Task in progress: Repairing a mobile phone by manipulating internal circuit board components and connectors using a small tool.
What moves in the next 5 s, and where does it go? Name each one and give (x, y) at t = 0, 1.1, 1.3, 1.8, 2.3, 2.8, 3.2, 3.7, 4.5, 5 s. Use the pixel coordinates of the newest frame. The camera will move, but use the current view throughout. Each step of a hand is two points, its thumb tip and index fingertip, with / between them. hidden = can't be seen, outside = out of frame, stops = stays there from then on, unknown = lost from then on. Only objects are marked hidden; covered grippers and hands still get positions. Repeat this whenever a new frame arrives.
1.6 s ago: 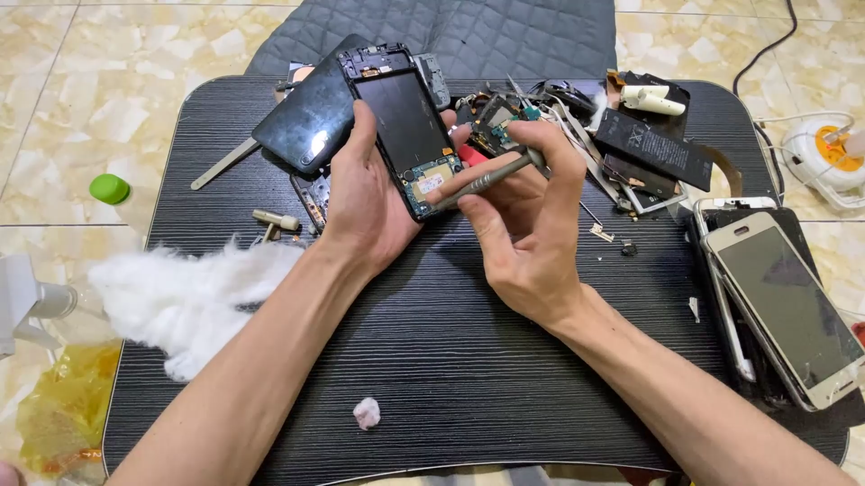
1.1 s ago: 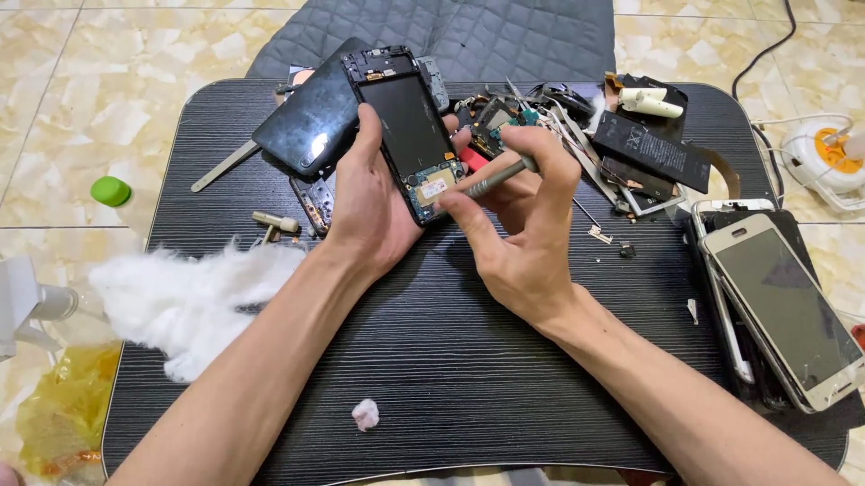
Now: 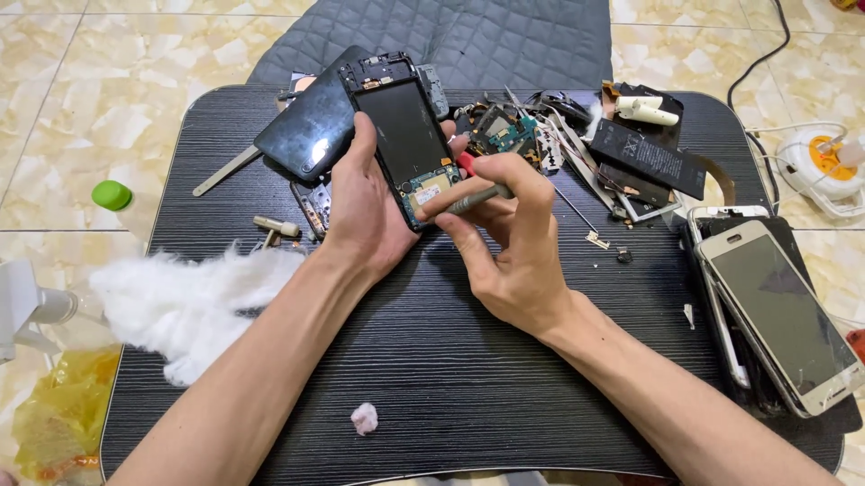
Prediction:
gray precision screwdriver: (466, 203) (474, 189) (493, 175) (464, 164) (461, 164) (460, 165) (456, 166) (453, 170) stops
left hand: (356, 110)/(444, 123) (356, 115)/(432, 112) (362, 114)/(441, 114) (358, 114)/(437, 109) (357, 116)/(436, 107) (356, 114)/(438, 107) (356, 114)/(436, 108) (363, 114)/(444, 117) (360, 114)/(433, 107) (359, 112)/(443, 117)
right hand: (443, 216)/(476, 174) (437, 206)/(495, 139) (459, 184)/(527, 131) (436, 175)/(497, 115) (435, 175)/(494, 116) (434, 175)/(492, 117) (432, 176)/(489, 119) (427, 181)/(475, 129) (432, 182)/(474, 121) (429, 184)/(468, 130)

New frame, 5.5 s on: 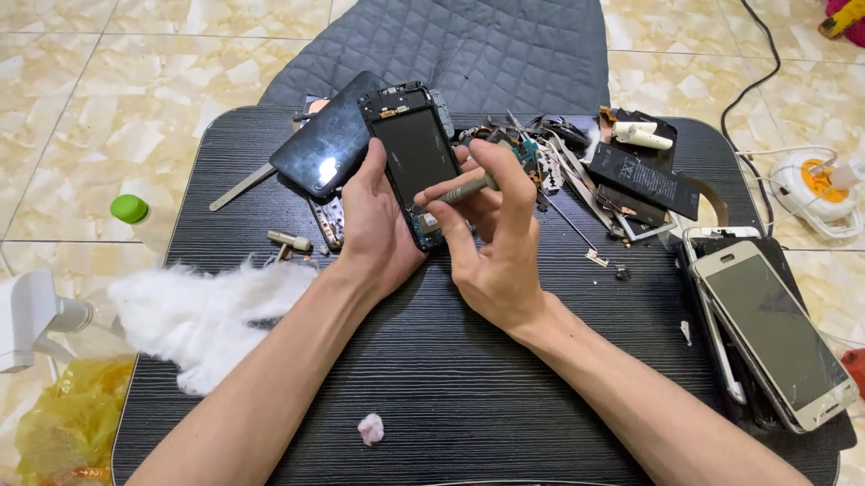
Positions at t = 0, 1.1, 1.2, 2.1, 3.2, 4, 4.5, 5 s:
gray precision screwdriver: (458, 193) (463, 189) (461, 190) (473, 185) (476, 187) (476, 186) (473, 188) (463, 197)
right hand: (433, 206)/(474, 155) (441, 206)/(478, 151) (439, 209)/(478, 145) (443, 197)/(490, 144) (453, 198)/(504, 146) (452, 196)/(502, 144) (450, 201)/(495, 150) (438, 210)/(481, 162)

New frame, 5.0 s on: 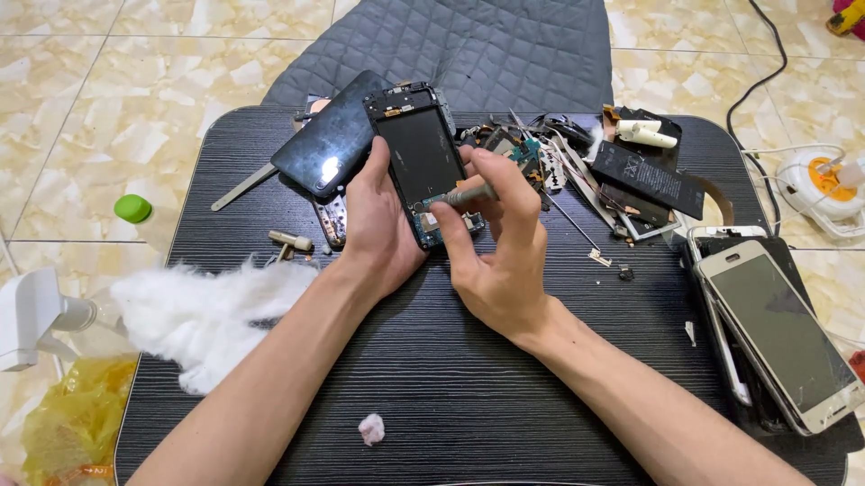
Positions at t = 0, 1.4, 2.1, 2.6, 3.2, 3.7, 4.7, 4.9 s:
opened black phone frame: (420, 162) (425, 164) (424, 167) (425, 173) (417, 160) (410, 159) (403, 157) (401, 157)
gray precision screwdriver: (462, 197) (509, 167) (535, 199) (548, 194) (496, 236) (507, 205) (511, 171) (517, 170)
teal circuit board with silver shield: (431, 220) (446, 218) (420, 229) (413, 236) (431, 218) (431, 215) (429, 209) (429, 206)
left hand: (378, 134)/(451, 134) (395, 127)/(452, 135) (405, 120)/(472, 155) (408, 121)/(470, 163) (374, 118)/(448, 137) (362, 119)/(444, 132) (350, 127)/(427, 127) (351, 124)/(427, 119)
right hand: (437, 210)/(480, 162) (490, 172)/(556, 118) (526, 196)/(572, 147) (529, 196)/(575, 150) (513, 201)/(518, 182) (534, 170)/(544, 148) (487, 181)/(564, 112) (490, 179)/(571, 115)

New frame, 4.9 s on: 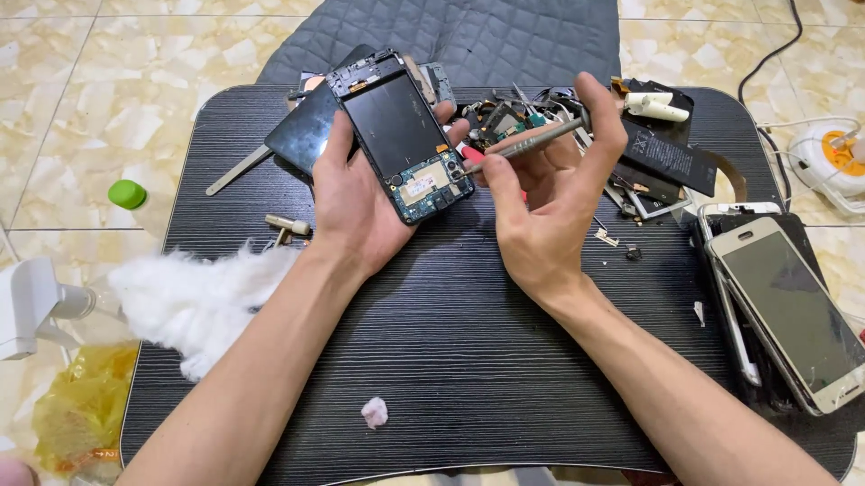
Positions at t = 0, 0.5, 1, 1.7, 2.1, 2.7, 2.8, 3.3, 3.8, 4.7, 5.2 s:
gray precision screwdriver: (520, 146) (527, 150) (528, 150) (496, 168) (485, 170) (514, 145) (521, 142) (530, 139) (532, 140) (539, 147) (542, 147)
right hand: (493, 156)/(579, 84) (502, 154)/(586, 85) (503, 152)/(587, 83) (471, 177)/(542, 108) (458, 181)/(516, 110) (493, 147)/(561, 95) (499, 141)/(572, 95) (526, 132)/(590, 94) (531, 129)/(591, 94) (540, 133)/(599, 98) (542, 134)/(597, 99)

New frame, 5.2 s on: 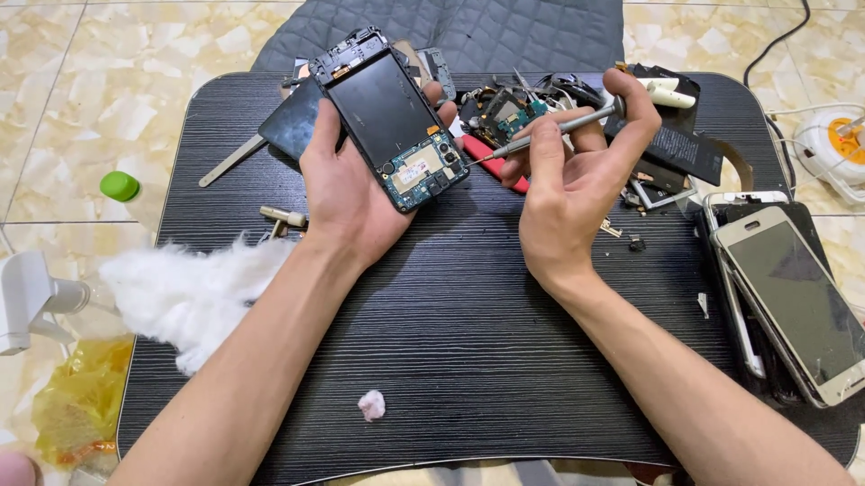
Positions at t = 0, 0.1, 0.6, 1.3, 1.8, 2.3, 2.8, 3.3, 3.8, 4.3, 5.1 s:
opened black phone frame: (388, 117) (387, 119) (385, 118) (380, 117) (379, 116) (375, 115) (377, 113) (370, 117) (371, 118) (385, 118) (377, 117)
gray precision screwdriver: (545, 135) (544, 135) (539, 135) (465, 192) (434, 257) (438, 263) (432, 267) (438, 253) (452, 250) (445, 201) (461, 197)
right hand: (545, 121)/(602, 83) (542, 119)/(600, 81) (532, 121)/(594, 81) (438, 198)/(474, 178) (400, 266)/(399, 241) (406, 267)/(418, 262) (401, 268)/(428, 269) (402, 256)/(434, 256) (415, 277)/(425, 245) (422, 195)/(419, 196) (434, 198)/(439, 187)

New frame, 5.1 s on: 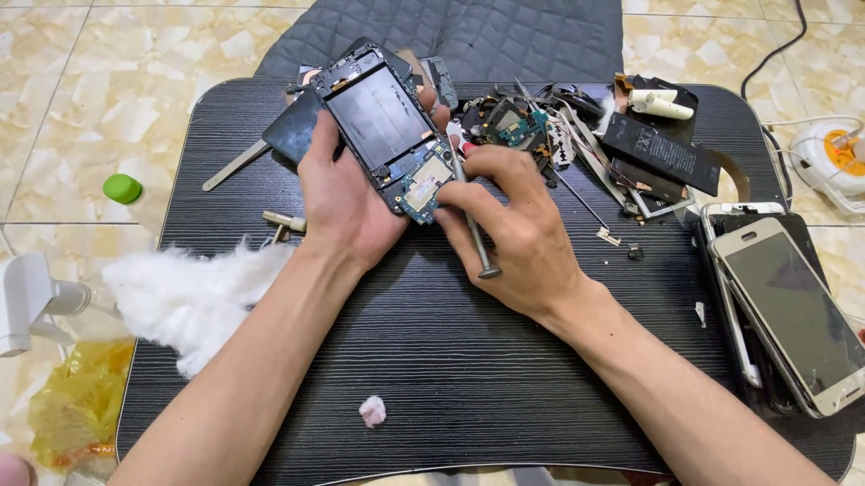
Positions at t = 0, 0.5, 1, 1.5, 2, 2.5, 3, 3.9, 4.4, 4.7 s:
opened black phone frame: (384, 124) (379, 123) (373, 119) (373, 119) (374, 115) (377, 119) (380, 121) (448, 170) (431, 200) (431, 208)
gray precision screwdriver: (468, 205) (507, 181) (504, 183) (495, 191) (485, 201) (480, 202) (479, 208) (575, 142) (523, 109) (504, 102)
teal circuit board with silver shield: (427, 185) (478, 163) (478, 169) (475, 190) (472, 209) (471, 212) (468, 218) (486, 229) stops
left hand: (332, 99)/(409, 80) (324, 94)/(408, 79) (315, 95)/(406, 77) (315, 94)/(404, 78) (319, 88)/(405, 74) (319, 91)/(410, 75) (324, 95)/(406, 76) (397, 100)/(494, 123) (385, 101)/(442, 95) (368, 108)/(436, 108)
right hand: (441, 206)/(446, 195) (466, 192)/(486, 170) (466, 191)/(483, 172) (481, 217)/(473, 185) (477, 236)/(462, 199) (477, 236)/(457, 200) (476, 243)/(454, 206) (539, 125)/(532, 118) (488, 110)/(580, 41) (473, 101)/(569, 30)

